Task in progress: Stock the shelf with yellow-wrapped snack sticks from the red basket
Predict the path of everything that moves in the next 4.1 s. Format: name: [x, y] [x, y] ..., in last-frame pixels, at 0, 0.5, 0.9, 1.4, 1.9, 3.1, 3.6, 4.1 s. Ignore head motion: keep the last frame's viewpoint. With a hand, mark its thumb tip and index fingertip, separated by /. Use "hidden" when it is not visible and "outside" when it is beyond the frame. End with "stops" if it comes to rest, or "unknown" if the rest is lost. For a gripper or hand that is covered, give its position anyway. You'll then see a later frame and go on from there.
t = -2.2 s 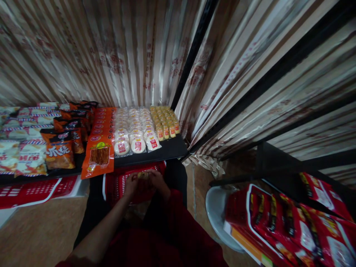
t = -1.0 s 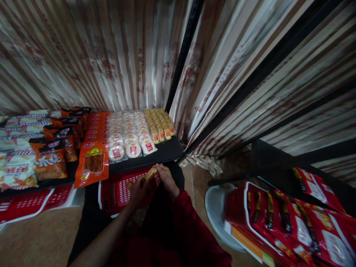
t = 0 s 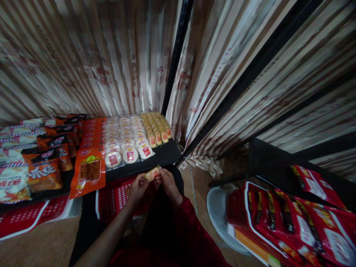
yellow-wrapped snack stick: [152, 174] [155, 172] [157, 167] [164, 156] [168, 148] [173, 134] stops
left hand: [148, 179]/[148, 176] [152, 172]/[151, 170] [154, 166]/[153, 162] [161, 155]/[160, 151] [168, 148]/[166, 145] [171, 135]/[171, 132] [171, 133]/[171, 130] [171, 137]/[174, 135]
right hand: [158, 167]/[158, 173] [162, 167]/[159, 173] [165, 170]/[162, 166] [164, 164]/[166, 154] [171, 155]/[172, 148] [171, 150]/[173, 140] [171, 148]/[172, 138] [169, 148]/[170, 137]

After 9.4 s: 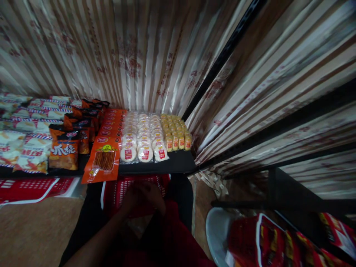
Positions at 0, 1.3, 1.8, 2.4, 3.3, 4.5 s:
yellow-wrapped snack stick: hidden [163, 180] [171, 175] [176, 167] [178, 158] [173, 149]
left hand: [138, 193]/[140, 191] [159, 188]/[158, 180] [166, 180]/[164, 172] [173, 167]/[175, 161] [174, 160]/[176, 151] [174, 157]/[173, 151]

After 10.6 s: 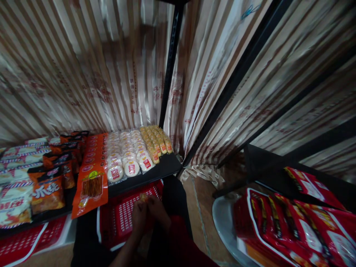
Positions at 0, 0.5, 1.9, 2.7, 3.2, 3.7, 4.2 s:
yellow-wrapped snack stick: [144, 198] [150, 193] [164, 168] [166, 159] [165, 155] [163, 152] [161, 152]
left hand: [143, 200]/[143, 205] [149, 199]/[151, 202] [160, 177]/[163, 173] [164, 168]/[165, 162] [163, 166]/[164, 159] stops
right hand: [148, 201]/[144, 201] [151, 198]/[151, 193] [164, 173]/[166, 167] [167, 164]/[168, 159] [164, 160]/[165, 154] stops

